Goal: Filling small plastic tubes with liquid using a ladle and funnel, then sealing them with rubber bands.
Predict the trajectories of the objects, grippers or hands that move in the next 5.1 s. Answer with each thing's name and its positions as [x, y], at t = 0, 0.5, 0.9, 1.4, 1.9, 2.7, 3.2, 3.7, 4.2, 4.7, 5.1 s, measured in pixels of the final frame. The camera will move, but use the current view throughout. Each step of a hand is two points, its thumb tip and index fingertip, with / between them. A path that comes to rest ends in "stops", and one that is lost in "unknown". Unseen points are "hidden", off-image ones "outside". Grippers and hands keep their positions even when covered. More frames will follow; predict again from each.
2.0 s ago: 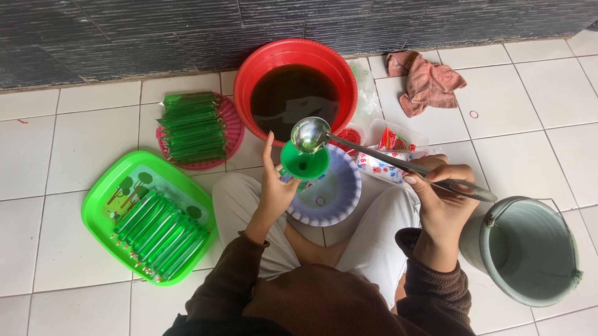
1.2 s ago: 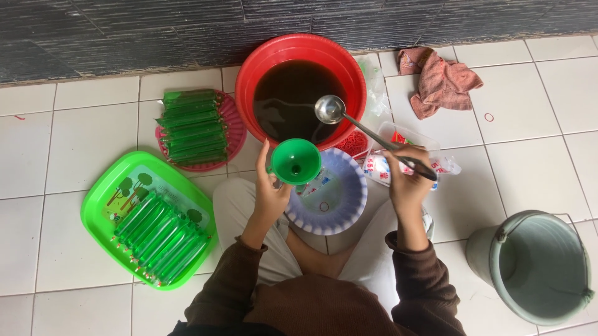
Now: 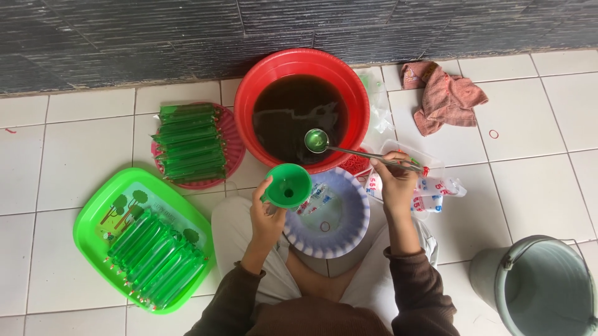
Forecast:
metal ladle: [357, 153] [374, 205] [378, 246] [390, 261] [380, 197] [345, 141] [353, 149] [374, 190] [385, 236] [390, 186] [334, 177]
green funnel: [288, 187] [295, 199] [299, 208] [298, 205] [299, 197] [296, 188] [296, 194] [299, 200] stops
clear plastic tube bag: hidden [293, 229] [297, 238] [297, 240] [295, 228] hidden hidden [293, 233] [294, 240] [297, 238] [297, 232]
left hand: [286, 201]/[269, 180] [299, 214]/[276, 180] [304, 220]/[277, 184] [301, 221]/[275, 185] [296, 210]/[280, 181] [294, 190]/[285, 173] [294, 200]/[280, 175] [304, 216]/[283, 180] [303, 220]/[283, 186] stops
right hand: [372, 159]/[385, 159] [398, 215]/[422, 219] [399, 258]/[422, 271] [419, 290]/[437, 305] [407, 219]/[431, 231] [348, 150]/[353, 150] [361, 154]/[374, 153] [394, 200]/[415, 203] [404, 251]/[430, 265] [413, 196]/[435, 203] [340, 190]/[336, 189]

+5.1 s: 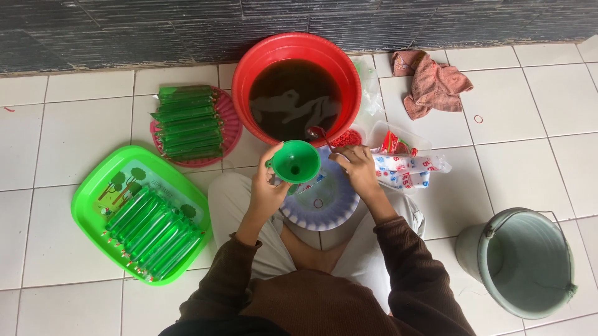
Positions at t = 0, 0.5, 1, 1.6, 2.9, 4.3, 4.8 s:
metal ladle: [328, 144] [337, 161] [324, 204] [317, 244] stops
green funnel: [296, 162] [297, 174] [295, 182] [304, 191] [331, 196] hidden hidden
clear plastic tube bag: [292, 189] hidden hidden hidden [304, 195] [319, 224] [339, 242]
left hand: [297, 175]/[279, 144] [297, 184]/[267, 146] [292, 193]/[278, 168] [284, 195]/[288, 174] [309, 191]/[300, 176] [333, 211]/[327, 202] [348, 231]/[341, 221]
right hand: [334, 157]/[330, 157] [345, 178]/[342, 181] [328, 222]/[326, 215] [322, 214]/[328, 209] [317, 197]/[316, 185] [326, 209]/[328, 203] [338, 218]/[342, 213]

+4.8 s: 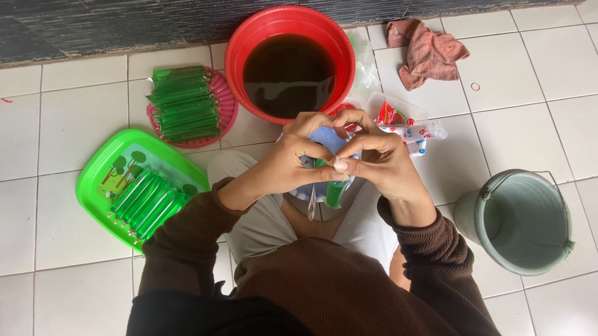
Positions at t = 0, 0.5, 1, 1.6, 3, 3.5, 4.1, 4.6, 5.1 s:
clear plastic tube bag: [335, 189] [334, 160] [323, 178] [324, 180] [316, 160] [313, 151] [303, 158] [314, 156] [312, 161]
left hand: [343, 178]/[336, 171] [338, 153]/[334, 151] [329, 155]/[321, 160] [325, 148]/[327, 148] [317, 141]/[317, 142] [309, 138]/[311, 136] [315, 144]/[314, 144] [317, 140]/[314, 141] [324, 142]/[323, 145]
right hand: [332, 164]/[336, 160] [318, 160]/[342, 148] [326, 171]/[310, 166] [319, 186]/[305, 179] [330, 138]/[329, 135] [328, 145]/[329, 137] [324, 145]/[322, 142] [325, 137]/[327, 135] [318, 144]/[320, 136]

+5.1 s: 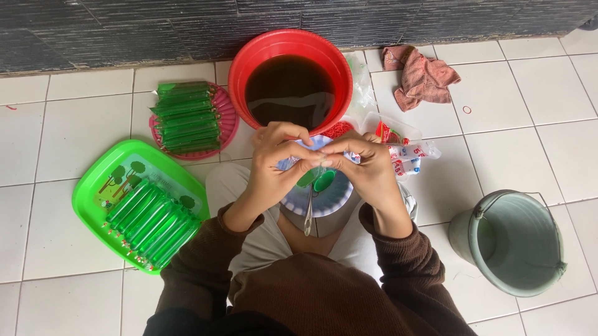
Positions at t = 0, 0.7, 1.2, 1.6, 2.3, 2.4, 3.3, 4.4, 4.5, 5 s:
clear plastic tube bag: [309, 175] [312, 168] [329, 173] [335, 185] [321, 183] [319, 187] [314, 186] [304, 186] [308, 196] [308, 190]
left hand: [322, 157]/[320, 160] [320, 158]/[322, 154] [339, 160]/[332, 157] [343, 158]/[335, 154] [321, 162]/[315, 162] [324, 168]/[315, 166] [311, 156]/[310, 160] [307, 156]/[303, 160] [310, 162]/[307, 165] [302, 156]/[301, 162]
right hand: [316, 159]/[318, 152] [317, 154]/[317, 151] [326, 145]/[326, 143] [332, 141]/[329, 141] [320, 174]/[309, 169] [323, 172]/[306, 175] [319, 174]/[304, 187] [307, 183]/[292, 173] [315, 185]/[296, 191] [293, 207]/[303, 185]

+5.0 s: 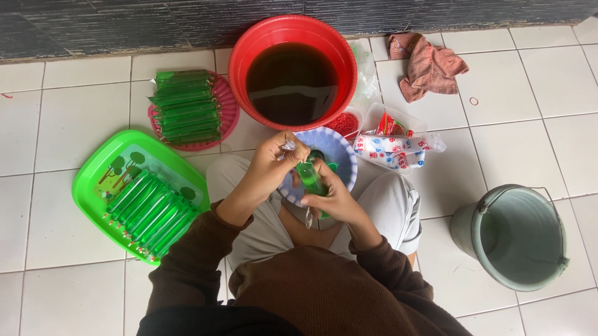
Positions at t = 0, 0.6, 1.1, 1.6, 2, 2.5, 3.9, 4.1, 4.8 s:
clear plastic tube bag: [311, 184] [321, 196] [313, 176] [311, 148] [308, 142] [316, 143] [296, 173] [294, 179] [315, 184]
left hand: [306, 149]/[305, 155] [314, 156]/[312, 164] [317, 148]/[314, 155] [319, 121]/[319, 134] [316, 120]/[319, 130] [321, 116]/[314, 130] [290, 142]/[288, 148] [289, 145]/[288, 152] [301, 142]/[300, 143]
right hand: [296, 201]/[306, 179] [317, 194]/[324, 214] [304, 183]/[303, 194] [340, 126]/[340, 124] [335, 129]/[339, 124] [345, 128]/[345, 127] [317, 141]/[316, 144] [324, 137]/[325, 145] [298, 189]/[303, 192]

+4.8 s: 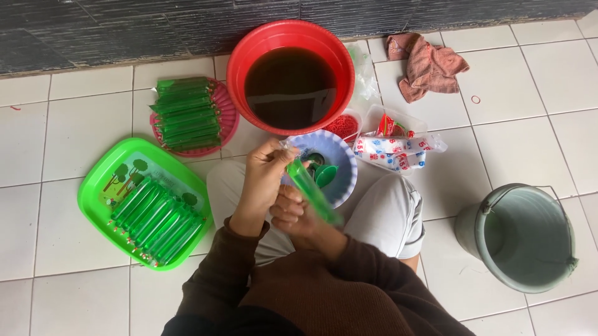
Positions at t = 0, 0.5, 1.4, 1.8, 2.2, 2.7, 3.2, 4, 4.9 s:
clear plastic tube bag: [311, 190] [299, 174] [317, 209] [287, 233] [299, 179] [299, 163] [302, 160] [309, 168] [303, 182]
red rubber band: hidden hidden hidden [325, 184] [295, 193] [305, 180] [312, 170] [310, 186] hidden
left hand: [296, 149]/[295, 151] [296, 160]/[294, 162] [314, 211]/[303, 219] [297, 187]/[300, 197] [296, 175]/[293, 181] [305, 175]/[304, 175] [286, 165]/[285, 174] [300, 180]/[307, 173] [308, 198]/[304, 183]
right hand: [295, 196]/[300, 199] [310, 196]/[295, 216] [295, 229]/[291, 226] [338, 181]/[332, 181] [301, 199]/[290, 193] [300, 195]/[299, 202] [339, 176]/[324, 162] [302, 189]/[307, 187] [302, 198]/[301, 192]

